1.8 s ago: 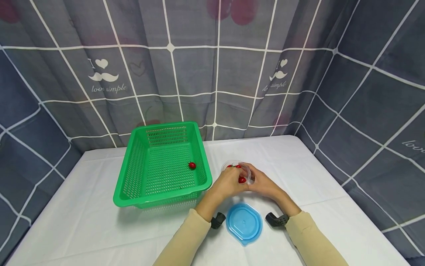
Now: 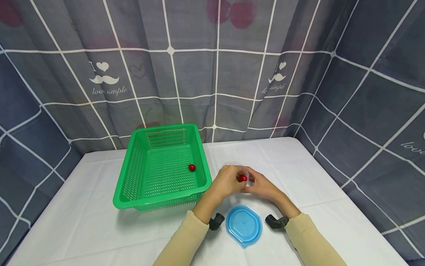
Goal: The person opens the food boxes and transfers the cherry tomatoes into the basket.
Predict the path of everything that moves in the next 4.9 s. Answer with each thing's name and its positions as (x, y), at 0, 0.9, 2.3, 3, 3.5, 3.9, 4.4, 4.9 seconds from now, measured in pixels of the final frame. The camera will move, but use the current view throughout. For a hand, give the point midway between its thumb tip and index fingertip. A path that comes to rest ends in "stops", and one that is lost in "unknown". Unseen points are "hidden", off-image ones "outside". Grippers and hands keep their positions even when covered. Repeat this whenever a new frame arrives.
small red cherry tomato: (243, 178) (233, 161) (191, 146) (190, 175) hidden hidden hidden hidden
left hand: (246, 182) (235, 163) (193, 148) (188, 148) (195, 149) (206, 149) (220, 154) (232, 160)

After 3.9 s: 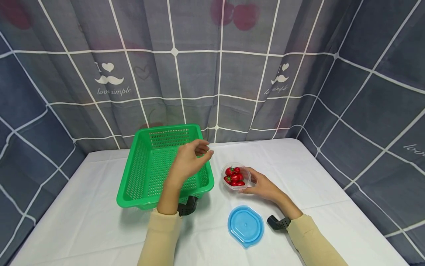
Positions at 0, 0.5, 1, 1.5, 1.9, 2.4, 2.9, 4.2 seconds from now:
large oval cherry tomato: (228, 172) (228, 172) hidden hidden hidden hidden hidden (239, 177)
left hand: (209, 149) (223, 155) (234, 161) (239, 167) (244, 169) (239, 172) (238, 174) (240, 177)

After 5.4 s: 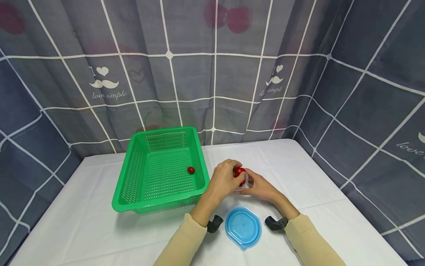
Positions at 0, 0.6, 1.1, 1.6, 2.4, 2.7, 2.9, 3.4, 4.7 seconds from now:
large oval cherry tomato: (240, 171) (227, 159) (213, 151) (198, 147) (189, 149) (189, 160) (187, 182) stops
left hand: (241, 171) (229, 158) (215, 151) (200, 146) (191, 147) (187, 147) (188, 147) (201, 149) (236, 168)

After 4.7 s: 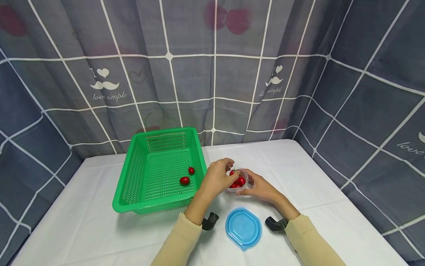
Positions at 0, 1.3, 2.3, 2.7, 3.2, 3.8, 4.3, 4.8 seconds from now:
small red cherry tomato: (241, 181) (241, 181) (242, 179) (243, 176) (240, 168) (222, 155) (206, 151) (191, 150)
left hand: (236, 169) (241, 181) (244, 182) (245, 177) (242, 169) (223, 157) (206, 153) (191, 151)

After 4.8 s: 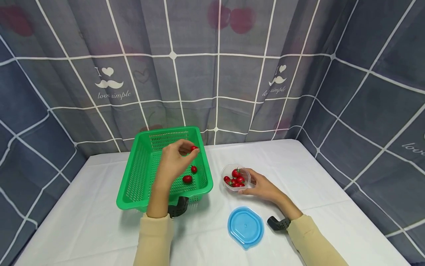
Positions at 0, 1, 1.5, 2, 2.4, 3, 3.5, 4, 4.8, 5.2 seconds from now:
small red cherry tomato: (194, 149) (192, 188) stops
round red cherry tomato: (236, 173) (236, 173) (236, 173) (236, 173) (236, 173) (236, 173) (236, 173) (236, 173) (239, 174) (243, 177)
left hand: (194, 150) (188, 151) (199, 152) (212, 154) (225, 159) (237, 166) (243, 170) (238, 173) (239, 175) (243, 177)

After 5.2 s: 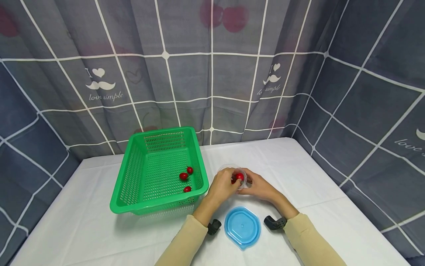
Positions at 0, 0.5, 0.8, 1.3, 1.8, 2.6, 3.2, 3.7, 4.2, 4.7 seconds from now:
round red cherry tomato: (239, 177) (240, 177) (241, 176) (244, 172) (243, 168) (227, 156) (206, 150) (191, 151) (191, 160) (189, 181)
left hand: (239, 177) (240, 179) (240, 179) (244, 174) (242, 170) (226, 157) (205, 151) (190, 151) (187, 154) (199, 156)

